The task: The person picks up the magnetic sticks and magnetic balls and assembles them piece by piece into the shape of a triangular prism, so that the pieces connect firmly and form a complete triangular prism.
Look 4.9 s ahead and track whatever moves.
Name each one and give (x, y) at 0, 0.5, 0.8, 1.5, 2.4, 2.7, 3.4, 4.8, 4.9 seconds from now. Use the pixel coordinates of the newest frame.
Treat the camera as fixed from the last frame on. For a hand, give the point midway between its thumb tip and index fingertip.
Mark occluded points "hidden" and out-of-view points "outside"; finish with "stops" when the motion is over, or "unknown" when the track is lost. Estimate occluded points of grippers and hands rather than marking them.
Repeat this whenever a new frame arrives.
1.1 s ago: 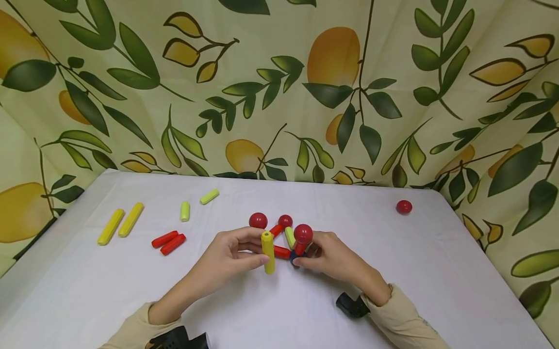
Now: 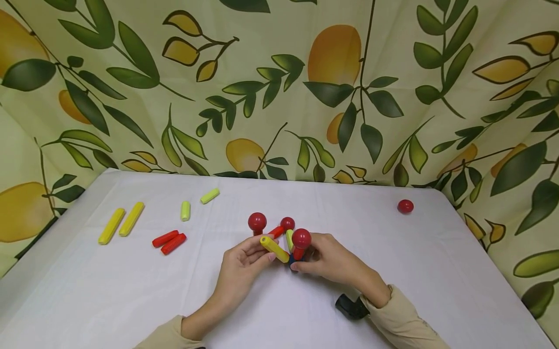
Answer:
long yellow magnetic stick: (275, 249) (280, 247) (280, 246) (278, 243) (285, 240) stops
short lime-green magnetic stick: (185, 211) (185, 211) (185, 211) (185, 211) (185, 211) (185, 211) (185, 211) (205, 216) (209, 215)
left hand: (277, 249) (281, 246) (282, 246) (280, 247) (268, 248) (247, 230) (199, 205) (206, 218) (211, 217)

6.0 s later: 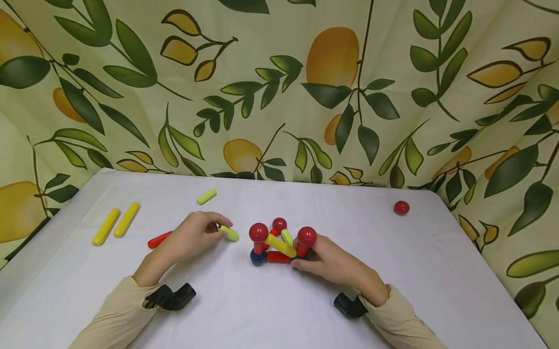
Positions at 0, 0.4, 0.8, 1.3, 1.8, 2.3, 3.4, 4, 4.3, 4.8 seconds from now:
magnetic stick-and-ball structure: (279, 244) (279, 244) (279, 244) (278, 246) (272, 251) (271, 253) (272, 254) (279, 253) (285, 251) (287, 251)
long yellow magnetic stick: (280, 245) (281, 245) (281, 246) (280, 247) (273, 253) (270, 256) (275, 261) (282, 256) (292, 251) (301, 250)
short lime-green magnetic stick: (228, 233) (224, 238) (224, 231) (231, 217) (241, 218) (255, 226) (270, 246) (282, 243) (292, 239) (299, 240)
left hand: (228, 233) (226, 240) (226, 235) (234, 222) (245, 221) (259, 231) (274, 249) (262, 230) (248, 234) (213, 238)
right hand: (294, 262) (294, 262) (294, 262) (293, 264) (288, 270) (285, 274) (281, 271) (294, 260) (301, 251) (306, 248)

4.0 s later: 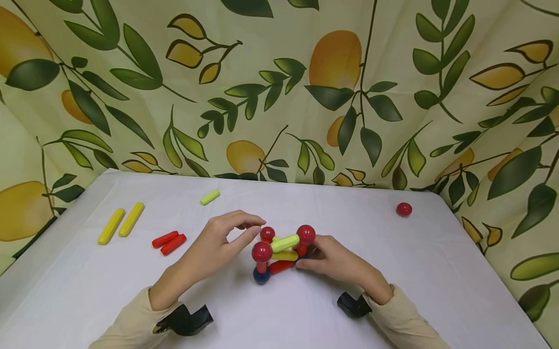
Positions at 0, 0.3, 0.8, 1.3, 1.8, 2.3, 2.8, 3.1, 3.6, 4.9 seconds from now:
long yellow magnetic stick: (285, 256) (295, 252) (303, 251) hidden hidden hidden hidden hidden hidden hidden
short lime-green magnetic stick: (285, 243) (295, 239) (301, 241) (303, 239) (303, 239) (303, 239) (303, 239) (300, 239) (296, 236) (296, 230)
short red magnetic stick: (174, 244) (174, 244) (174, 244) (174, 244) (176, 245) (197, 241) (208, 240) (229, 237) (250, 233) (257, 238)
left hand: (265, 230) (251, 234) (216, 237) (195, 241) (191, 244) (210, 238) (215, 244) (235, 236) (254, 233) (263, 245)
right hand: (296, 260) (303, 252) (309, 249) (309, 246) (313, 270) (305, 282) (298, 288) (293, 287) (289, 286) (296, 279)

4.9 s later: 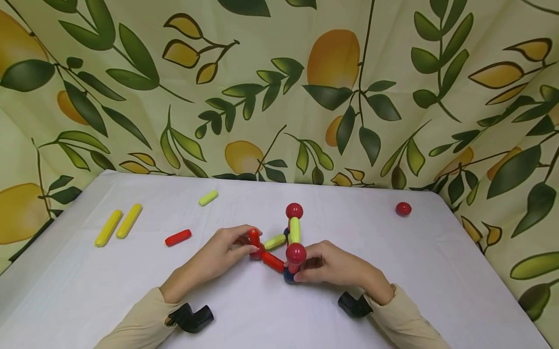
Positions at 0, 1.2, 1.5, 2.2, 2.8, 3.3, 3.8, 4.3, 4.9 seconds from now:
short lime-green magnetic stick: (295, 231) (293, 217) stops
short red magnetic stick: (255, 239) (262, 251) stops
left hand: (262, 246) (267, 265) stops
right hand: (294, 280) (307, 258) (307, 257) (333, 227) (360, 213) (385, 207) (400, 208) (403, 209) (398, 217)

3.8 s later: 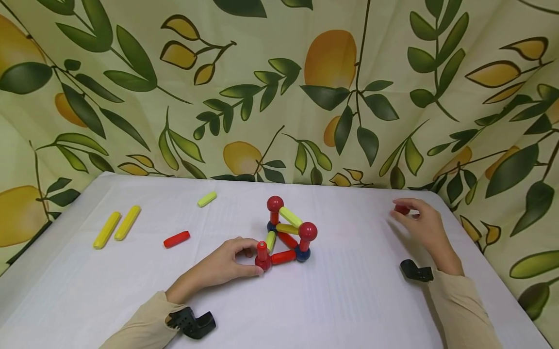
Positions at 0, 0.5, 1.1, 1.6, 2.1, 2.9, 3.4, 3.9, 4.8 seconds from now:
red magnetic ball: (402, 208) (402, 209) (397, 217) (392, 215) (386, 212) (371, 204) (363, 201) (350, 205) (300, 236)
right hand: (398, 208) (402, 209) (397, 217) (390, 216) (384, 213) (368, 205) (362, 204) (350, 208) (299, 239)

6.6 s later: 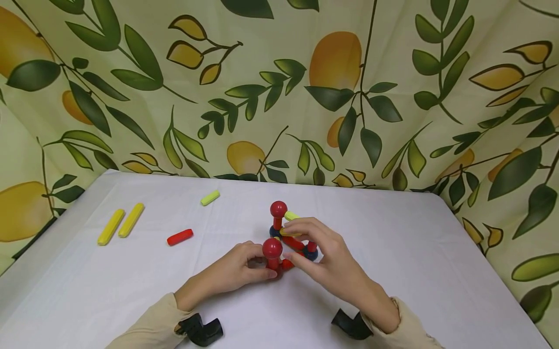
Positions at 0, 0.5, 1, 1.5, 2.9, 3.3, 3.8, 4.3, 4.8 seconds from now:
short red magnetic stick: (273, 263) (271, 263) (265, 256) stops
red magnetic ball: (273, 248) (270, 248) (265, 243) stops
long yellow magnetic stick: (132, 220) (132, 220) (132, 220) (132, 220) (132, 220) (132, 220) (132, 220) (140, 214) (147, 219)
left hand: (282, 272) (277, 272) (271, 266) (262, 261) (195, 207) (177, 205) (160, 207) (150, 213) (156, 219)
right hand: (287, 246) (313, 232) (305, 264) stops

